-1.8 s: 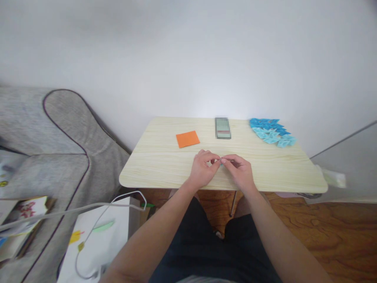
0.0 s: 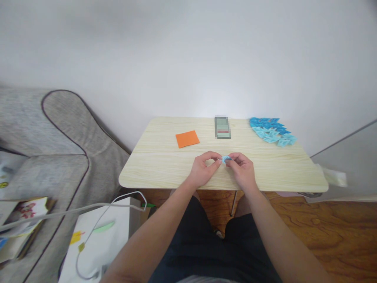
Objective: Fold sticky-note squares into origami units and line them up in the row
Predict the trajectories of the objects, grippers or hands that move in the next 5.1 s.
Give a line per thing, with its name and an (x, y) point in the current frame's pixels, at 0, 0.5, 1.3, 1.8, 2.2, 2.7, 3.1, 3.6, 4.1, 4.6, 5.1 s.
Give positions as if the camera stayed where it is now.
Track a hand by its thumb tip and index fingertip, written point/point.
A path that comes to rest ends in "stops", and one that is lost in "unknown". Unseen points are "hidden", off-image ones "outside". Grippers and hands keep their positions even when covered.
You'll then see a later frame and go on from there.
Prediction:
left hand: (221, 161)/(222, 159) (222, 163)/(223, 160) (221, 162)/(221, 159) (220, 160)/(219, 158) (221, 161)/(220, 160) (220, 161)/(219, 161) (219, 160)/(218, 165) (218, 156)/(215, 164) (217, 154)/(214, 162) (215, 155)/(212, 163) (219, 159)/(216, 152)
right hand: (226, 159)/(228, 158) (225, 160)/(226, 160) (224, 161)/(224, 159) (224, 161)/(222, 157) (225, 162)/(225, 160) (225, 161)/(225, 161) (225, 161)/(225, 164) (228, 158)/(227, 165) (230, 157)/(231, 168) (233, 157)/(234, 167) (234, 154)/(234, 164)

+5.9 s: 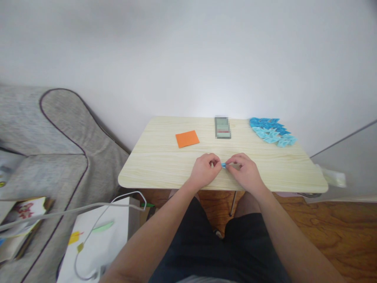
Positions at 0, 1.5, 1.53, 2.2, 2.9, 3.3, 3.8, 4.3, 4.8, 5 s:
light blue origami unit: (224, 165) (264, 153) (270, 153) (296, 146) (294, 147) stops
left hand: (219, 164)/(220, 165) (219, 162)/(219, 162) (219, 162)/(219, 162) (218, 162)/(219, 163) (201, 148)/(202, 143) (192, 143)/(191, 141) (191, 142)/(192, 143) (191, 142)/(193, 143) (190, 142)/(191, 142) (188, 141)/(189, 141)
right hand: (229, 165)/(226, 164) (268, 153)/(266, 153) (273, 152)/(271, 152) (294, 147)/(291, 145) (274, 146)/(273, 142) (232, 153)/(228, 151) (228, 154)/(225, 152) stops

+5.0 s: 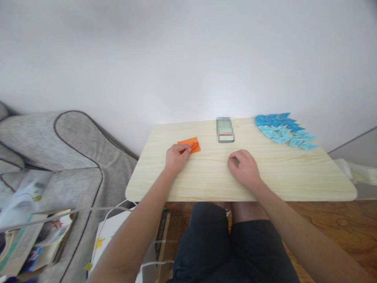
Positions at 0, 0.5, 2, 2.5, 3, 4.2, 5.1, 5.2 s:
orange paper sheet: (190, 145) (186, 142) (230, 153) (219, 151) (218, 150) (221, 149) stops
left hand: (189, 149)/(191, 148) (189, 149)/(192, 148) (221, 172)/(225, 171) (216, 170)/(222, 165) (218, 172)/(225, 165) (220, 172)/(225, 167) (226, 164)/(227, 164) (226, 164)/(227, 165)
right hand: (232, 160)/(230, 161) (231, 160)/(230, 161) (234, 165)/(233, 166) (228, 162)/(228, 163) (228, 161)/(228, 162) (234, 159)/(235, 151) (234, 158)/(236, 150) (233, 160)/(237, 148)

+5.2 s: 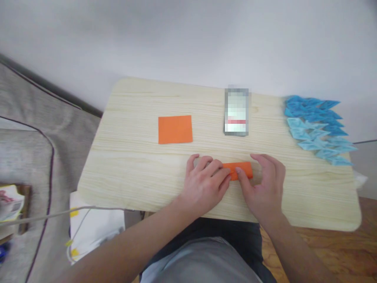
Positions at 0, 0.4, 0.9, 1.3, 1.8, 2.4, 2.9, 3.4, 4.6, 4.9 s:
orange paper sheet: (236, 171) (236, 172) (237, 172) (238, 173) (236, 173) (238, 173) (239, 172) (243, 172) (240, 184) (238, 184)
left hand: (230, 176)/(229, 175) (230, 179)/(230, 175) (230, 180)/(231, 174) (228, 181)/(232, 173) (224, 182)/(235, 180) (231, 182)/(234, 179) (229, 177)/(229, 164) (241, 174)/(236, 171) (226, 187)/(232, 189) (227, 193)/(229, 193)
right hand: (240, 170)/(251, 155) (251, 176)/(264, 158) (244, 177)/(243, 166) (240, 179)/(244, 166) (246, 179)/(245, 166) (253, 178)/(245, 168) (253, 179)/(245, 169) (254, 181)/(247, 173) (241, 196)/(237, 193) (237, 198)/(234, 195)

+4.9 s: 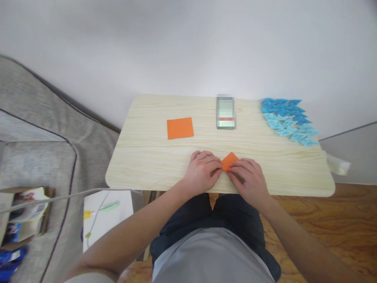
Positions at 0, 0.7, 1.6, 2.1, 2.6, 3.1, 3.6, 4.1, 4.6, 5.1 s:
orange paper sheet: (230, 162) (228, 164) (236, 160) (240, 165) (239, 170) (241, 170) (237, 167) (235, 166) stops
left hand: (221, 168)/(224, 169) (225, 169)/(226, 171) (231, 168)/(230, 164) (235, 173)/(228, 166) (235, 170)/(231, 173) (236, 172)/(232, 172) (233, 168)/(228, 169) (230, 167)/(227, 167) (234, 171)/(233, 172) (233, 171)/(229, 179)
right hand: (231, 174)/(228, 172) (236, 174)/(235, 170) (243, 170)/(243, 167) (245, 170)/(251, 167) (247, 176)/(256, 169) (250, 170)/(250, 168) (242, 174)/(237, 170) (239, 174)/(234, 174) (238, 174)/(235, 178) (241, 175)/(238, 176)

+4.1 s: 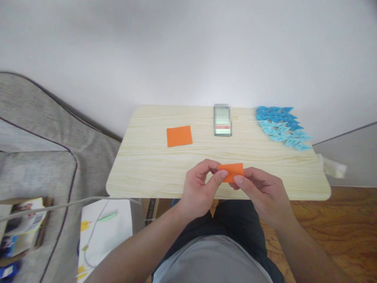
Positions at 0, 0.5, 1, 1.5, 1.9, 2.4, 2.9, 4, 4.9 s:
left hand: (227, 173)/(224, 173) (230, 177)/(230, 178) (230, 177)/(226, 185) (230, 176)/(227, 185) (229, 175)/(226, 181) (229, 172)/(228, 179) (225, 174)/(229, 160) (221, 177)/(222, 178) (223, 172)/(219, 173)
right hand: (235, 180)/(231, 180) (235, 180)/(232, 183) (237, 181)/(235, 182) (240, 179)/(239, 181) (241, 178)/(241, 181) (243, 177)/(247, 158) (238, 179)/(236, 169) (231, 181)/(231, 179) (230, 177)/(231, 176)

